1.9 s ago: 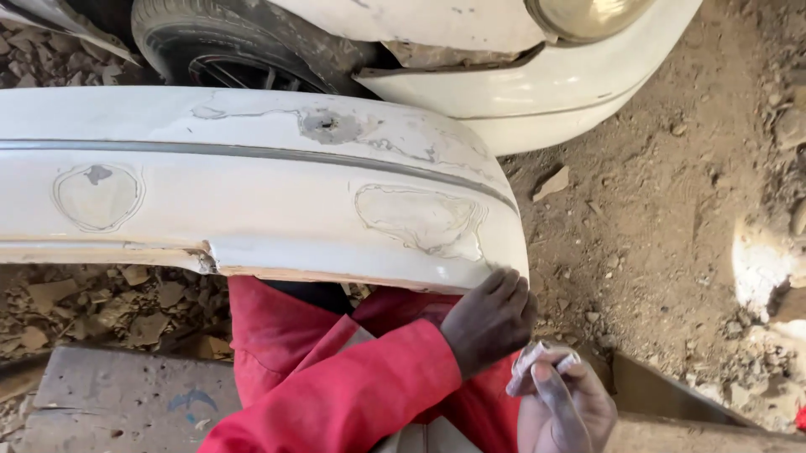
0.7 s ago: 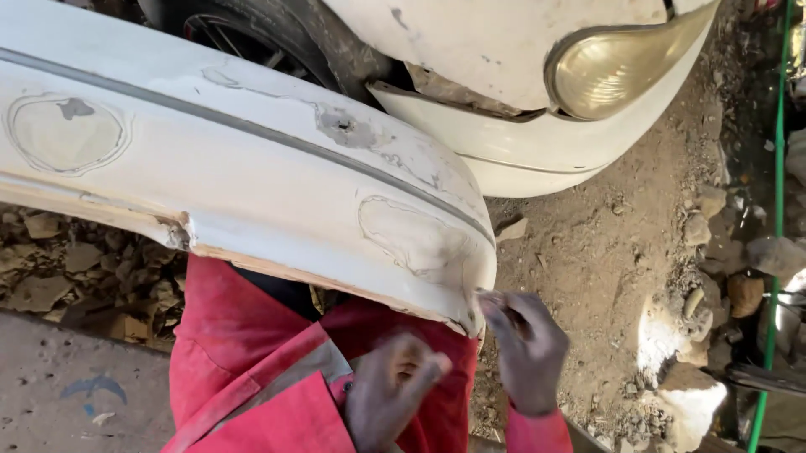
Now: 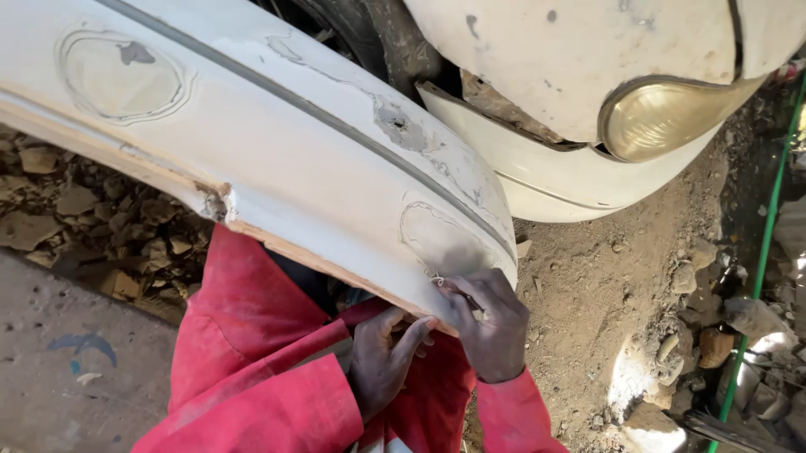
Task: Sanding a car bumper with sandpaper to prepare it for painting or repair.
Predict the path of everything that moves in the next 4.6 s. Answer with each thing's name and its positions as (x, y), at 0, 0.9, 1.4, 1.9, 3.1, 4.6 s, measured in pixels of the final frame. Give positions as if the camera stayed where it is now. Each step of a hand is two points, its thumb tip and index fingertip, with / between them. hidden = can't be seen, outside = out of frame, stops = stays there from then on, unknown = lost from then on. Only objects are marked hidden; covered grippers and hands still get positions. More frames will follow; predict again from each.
folded piece of sandpaper: (456, 292) (436, 286) (455, 296) (467, 307) (557, 435) (556, 425)
left hand: (432, 319)/(432, 328) (426, 319)/(431, 324) (424, 319)/(429, 331) (424, 316)/(427, 326) (463, 384)/(465, 343) (462, 370)/(486, 332)
right hand: (454, 289)/(449, 279) (442, 282)/(437, 277) (456, 295)/(455, 289) (469, 302)/(464, 292) (558, 428)/(565, 420) (554, 425)/(560, 421)

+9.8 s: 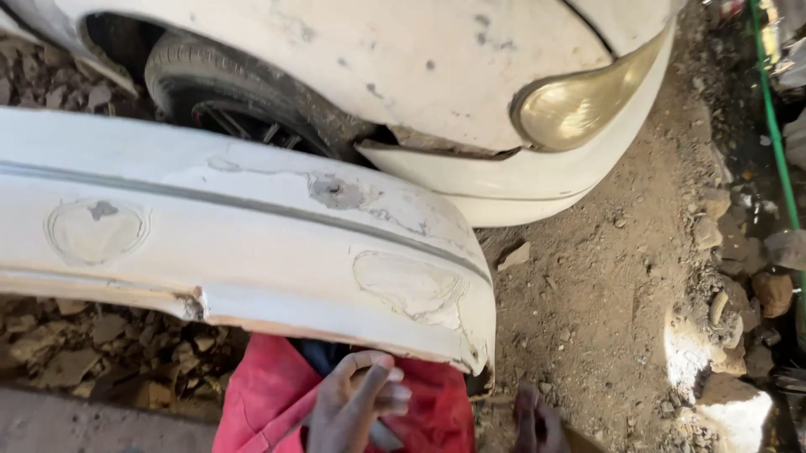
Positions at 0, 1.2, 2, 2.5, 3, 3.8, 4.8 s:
folded piece of sandpaper: hidden (408, 319) (390, 313) (396, 316) (407, 322) (439, 325) (480, 344)
left hand: (384, 360)/(389, 363) (402, 347)/(418, 353) stops
right hand: (528, 390)/(525, 397) (414, 317)/(407, 313) (400, 313)/(390, 309) (405, 315)/(396, 312) (413, 321)/(404, 318) (442, 327)/(440, 317) (479, 343)/(482, 337)

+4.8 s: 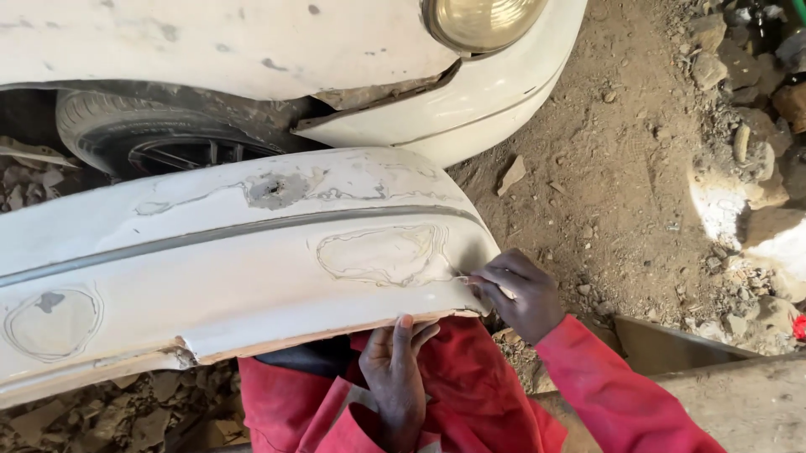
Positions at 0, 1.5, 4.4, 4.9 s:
folded piece of sandpaper: (476, 281) (430, 286) hidden (486, 321)
left hand: (402, 318)/(416, 312) (402, 320)/(416, 314) (428, 335)/(381, 281) (445, 345)/(450, 325)
right hand: (475, 280)/(476, 273) (433, 291)/(433, 279) unknown

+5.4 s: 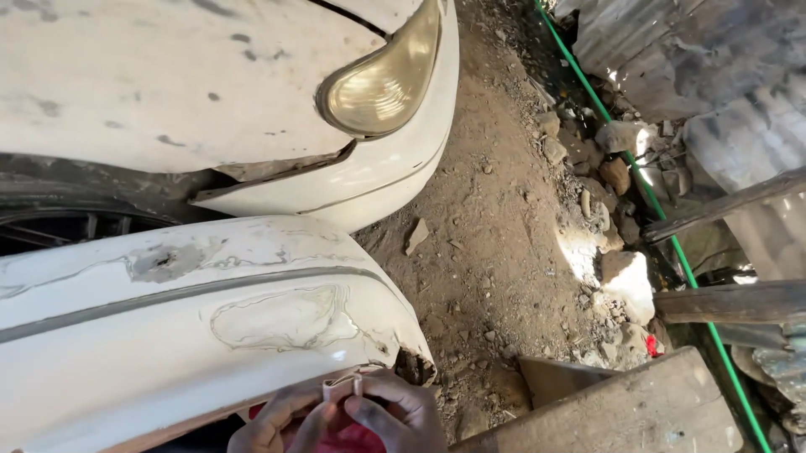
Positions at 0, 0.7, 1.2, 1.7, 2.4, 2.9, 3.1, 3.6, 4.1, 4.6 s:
folded piece of sandpaper: (341, 389) (317, 398) (323, 401) (346, 390) (320, 389) (290, 363) (245, 369) (240, 370) (246, 372) (262, 369)
left hand: (333, 408)/(336, 392) (322, 422)/(318, 404) (304, 404)/(309, 386) (319, 397)/(313, 375) (309, 399)/(318, 388) (241, 405)/(263, 406) (250, 401)/(284, 402) (251, 401)/(286, 396) stops
right hand: (349, 402)/(335, 390) (326, 402)/(307, 400) (346, 395)/(337, 377) (369, 387)/(360, 368) (328, 396)/(329, 371) (287, 361)/(282, 354) (253, 363)/(245, 358) (243, 372)/(234, 364) (249, 370)/(235, 366) (264, 367)/(247, 365)

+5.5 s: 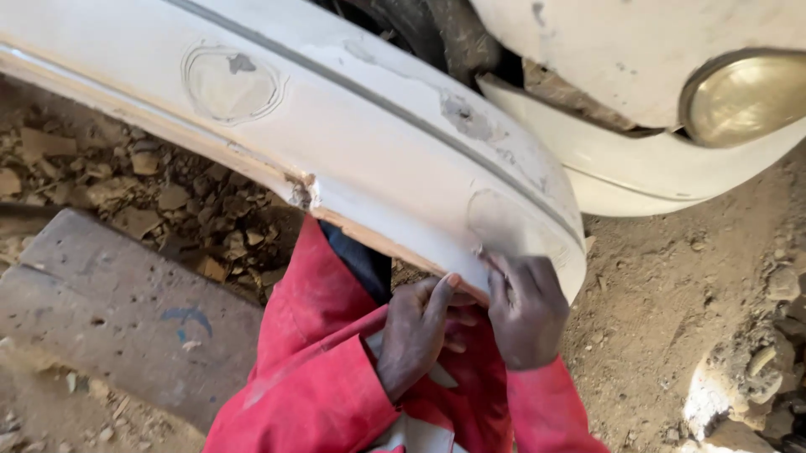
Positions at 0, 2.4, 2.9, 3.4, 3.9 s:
folded piece of sandpaper: (487, 258) hidden (627, 426) (633, 426) (623, 420)
left hand: (453, 278)/(473, 297) (501, 343)/(513, 284) (549, 379)/(560, 325) (565, 387)/(579, 358) (554, 385)/(576, 340)

